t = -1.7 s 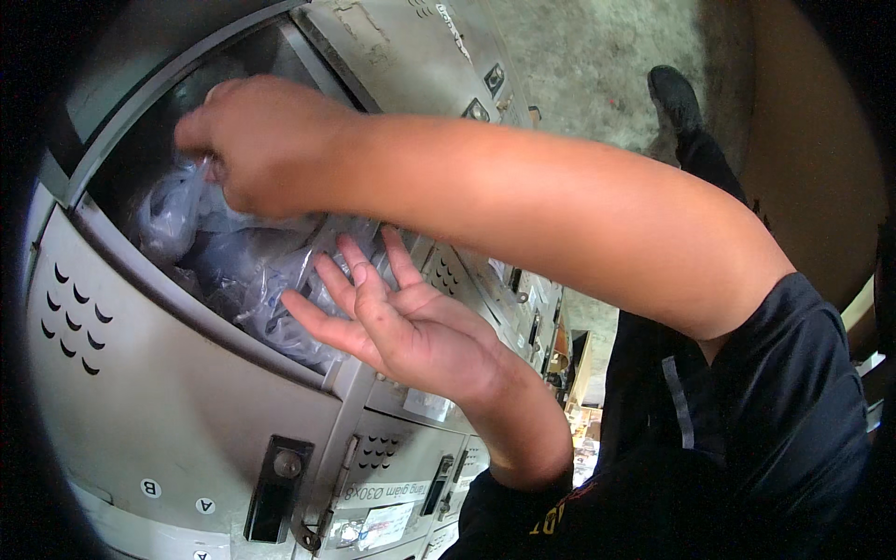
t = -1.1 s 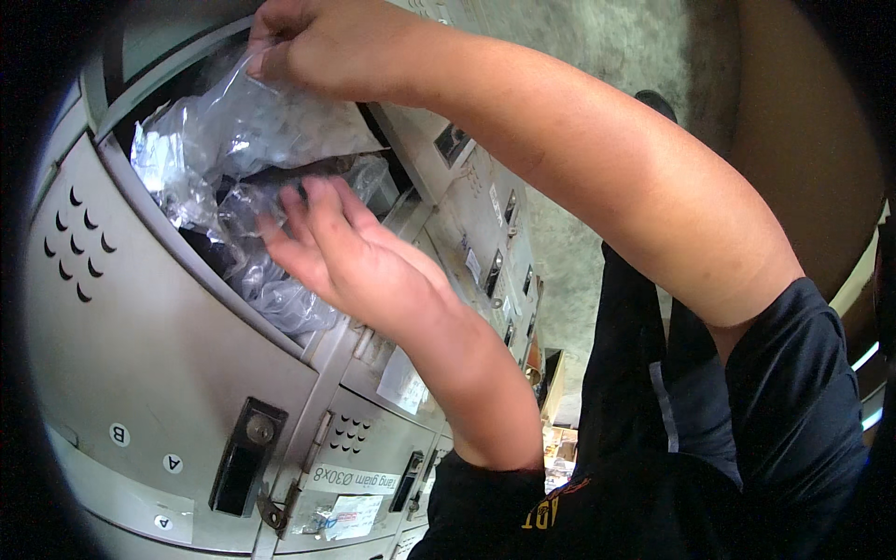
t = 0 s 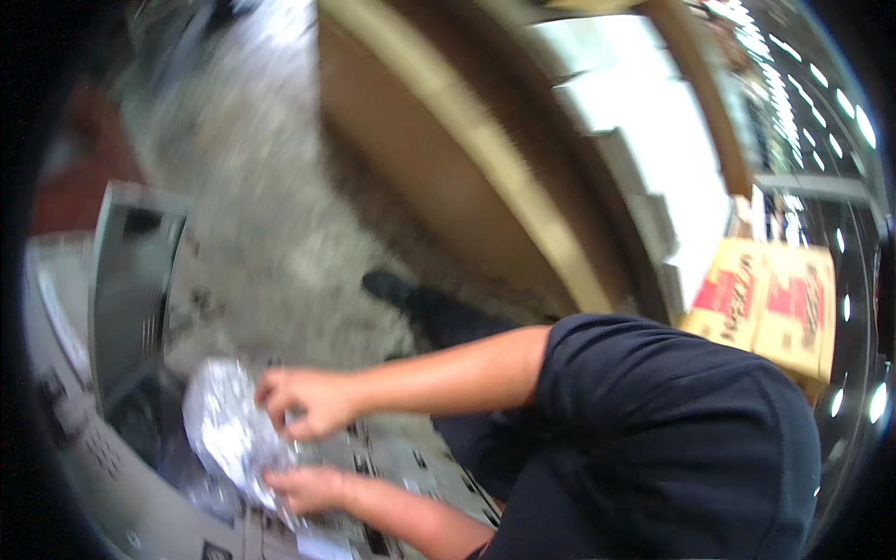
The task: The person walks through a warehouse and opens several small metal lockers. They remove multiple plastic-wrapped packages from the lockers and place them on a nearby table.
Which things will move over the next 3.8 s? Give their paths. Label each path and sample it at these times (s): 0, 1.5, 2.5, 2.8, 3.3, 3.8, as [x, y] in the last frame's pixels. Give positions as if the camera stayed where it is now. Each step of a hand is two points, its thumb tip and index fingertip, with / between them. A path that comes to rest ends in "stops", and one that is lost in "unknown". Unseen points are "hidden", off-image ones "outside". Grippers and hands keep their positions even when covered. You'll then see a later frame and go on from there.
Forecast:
clear bag of white parts with paper label: [235, 427] [871, 382] hidden hidden hidden hidden
left hand: [257, 470]/[260, 468] [871, 366]/[843, 261] unknown
right hand: [288, 443]/[280, 432] [831, 322]/[811, 310] unknown

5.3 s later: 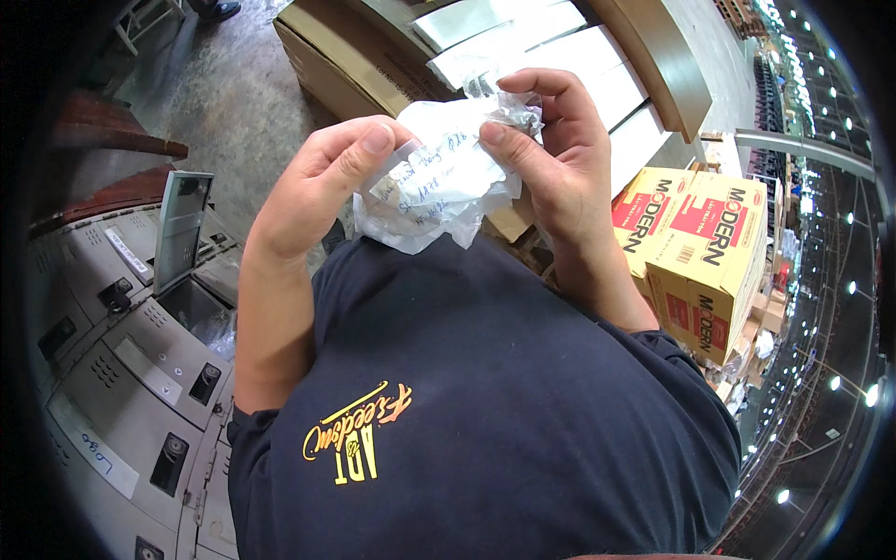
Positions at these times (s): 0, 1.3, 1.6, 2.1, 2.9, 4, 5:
clear bag of white parts with paper label: [437, 171] [474, 151] [476, 149] [467, 146] [443, 151] [532, 103] [450, 170]
left hand: [379, 130]/[417, 153] [438, 192]/[418, 105] [434, 187]/[423, 99] [422, 169]/[419, 99] [422, 152]/[416, 95] [431, 77]/[432, 64] [370, 173]/[381, 195]
right hand: [488, 132]/[505, 86] [534, 114]/[564, 84] [545, 111]/[571, 83] [546, 123]/[579, 81] [475, 165]/[496, 124] [656, 74]/[623, 88] [467, 172]/[460, 169]

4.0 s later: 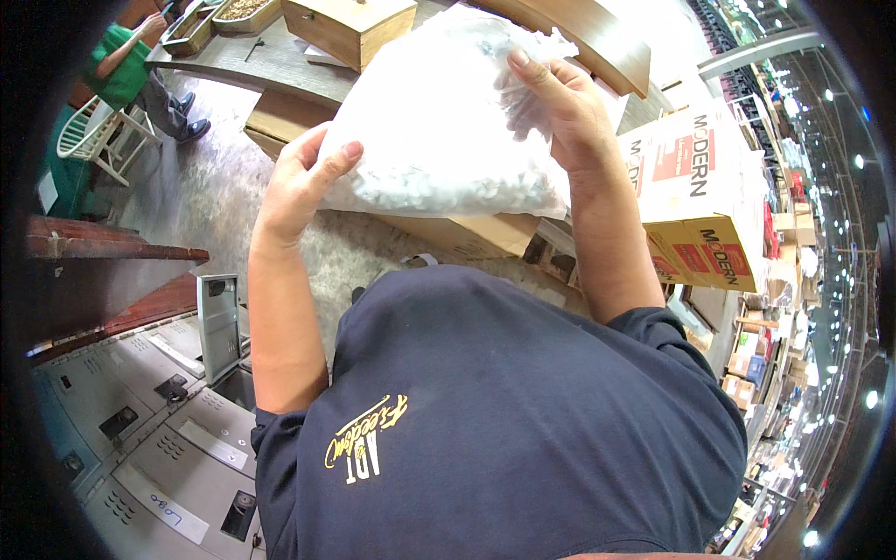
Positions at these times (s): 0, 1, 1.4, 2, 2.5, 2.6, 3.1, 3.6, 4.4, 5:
clear bag of white parts with paper label: [445, 129] [429, 207] [436, 181] [425, 179] stops
left hand: [359, 144]/[363, 132] [369, 235]/[386, 252] [402, 187]/[418, 196] [374, 242]/[386, 242] [311, 386]/[312, 379] [315, 388]/[316, 382] [347, 382]/[348, 375] [297, 392]/[288, 401] [267, 398]/[266, 417] [246, 419]/[252, 427]
right hand: [516, 56]/[508, 81] [444, 205]/[440, 205] [468, 196]/[474, 195] [425, 256]/[434, 262] [294, 380]/[278, 374] [292, 405]/[265, 401] [301, 420]/[284, 421] [240, 430]/[239, 430] [247, 395]/[238, 394] [261, 391]/[243, 392]

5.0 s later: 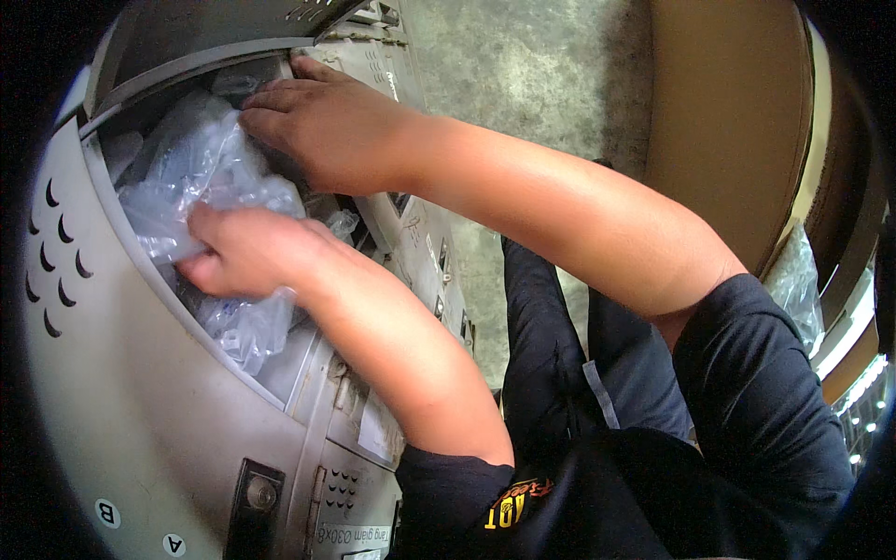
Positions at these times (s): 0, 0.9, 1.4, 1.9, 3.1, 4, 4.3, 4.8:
large clear bag of white caps with blue writing: [203, 175] [304, 256] [322, 252] [215, 253] [673, 144] [817, 212] [838, 222] [853, 275]
left hand: [189, 204]/[195, 214] [296, 322]/[273, 271] [316, 312]/[297, 264] [359, 209]/[334, 174] [587, 126]/[561, 87] [790, 163]/[753, 117] [835, 147]/[800, 77] [842, 196]/[825, 132]
right hand: [287, 150]/[242, 114] [262, 127]/[241, 102] [229, 134]/[226, 126] [257, 257]/[241, 210] [707, 132]/[656, 112] [842, 227]/[831, 198] [859, 245]/[855, 203] unknown

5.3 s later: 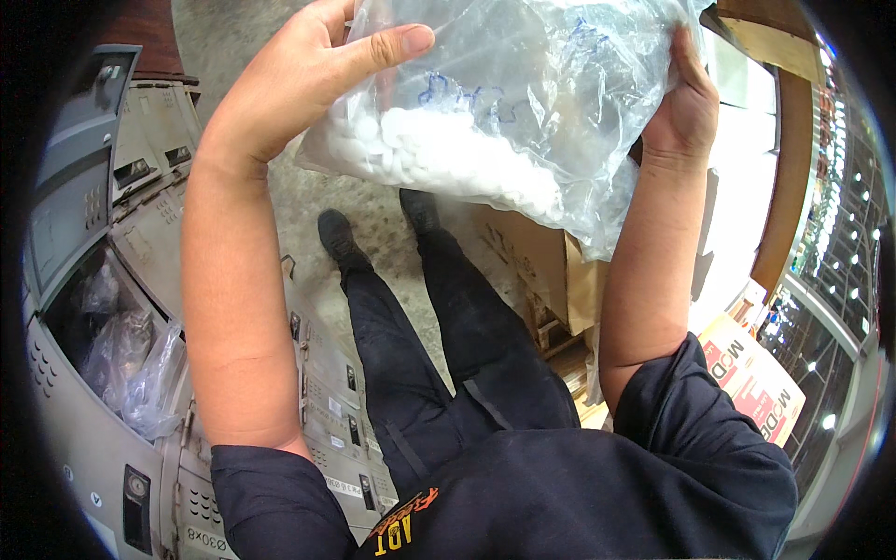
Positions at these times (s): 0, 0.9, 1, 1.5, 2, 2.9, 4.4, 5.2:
large clear bag of white caps with blue writing: [497, 112] [433, 123] [446, 143] [511, 157] [499, 145] [88, 336] [86, 341] [74, 370]
left hand: [443, 31]/[434, 7] [297, 144]/[295, 156] [314, 146]/[310, 157] [424, 105]/[415, 121] [406, 128]/[407, 118] [148, 360]/[138, 355] [99, 349]/[96, 364] [105, 349]/[102, 345]
right hand: [688, 27]/outside [468, 158]/[451, 142] [474, 171]/[456, 156] [581, 138]/[561, 123] [551, 178]/[519, 151] [111, 362]/[96, 345] [124, 253]/[119, 240] [103, 331]/[100, 324]

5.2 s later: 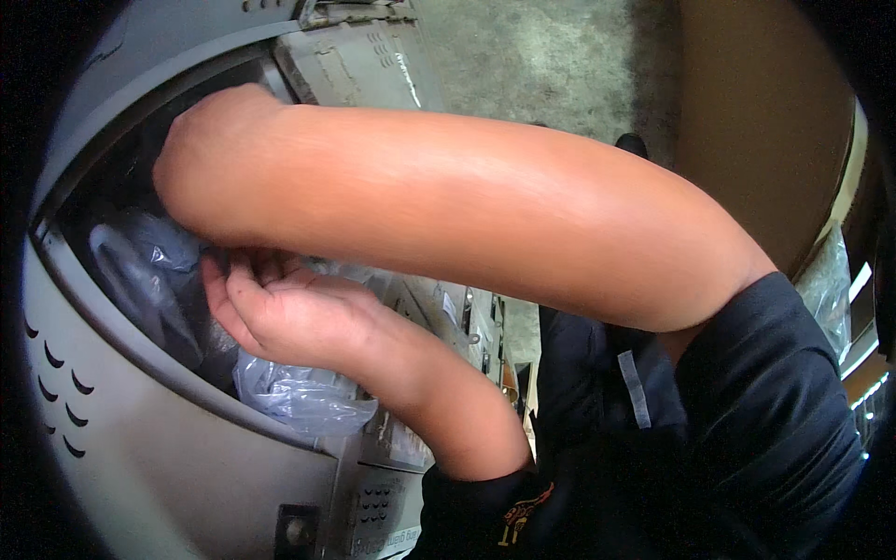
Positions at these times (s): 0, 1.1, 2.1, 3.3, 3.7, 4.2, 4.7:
large clear bag of white caps with blue writing: [143, 273] [134, 214] [171, 191] hidden hidden hidden hidden
clear bag with a few white round caps: [301, 392] [301, 392] [301, 392] [250, 240] [495, 192] [758, 210] hidden
left hand: [229, 239]/[215, 222] [129, 247]/[135, 228] [441, 290]/[389, 264] [397, 272]/[360, 250] [427, 233]/[397, 167] [656, 212]/[630, 150] outside/[780, 514]
right hand: [225, 198]/[219, 183] [174, 177]/[180, 167] [285, 227]/[257, 203] [234, 103]/[248, 96] [585, 25]/[543, 33] [844, 257]/[789, 162] unknown

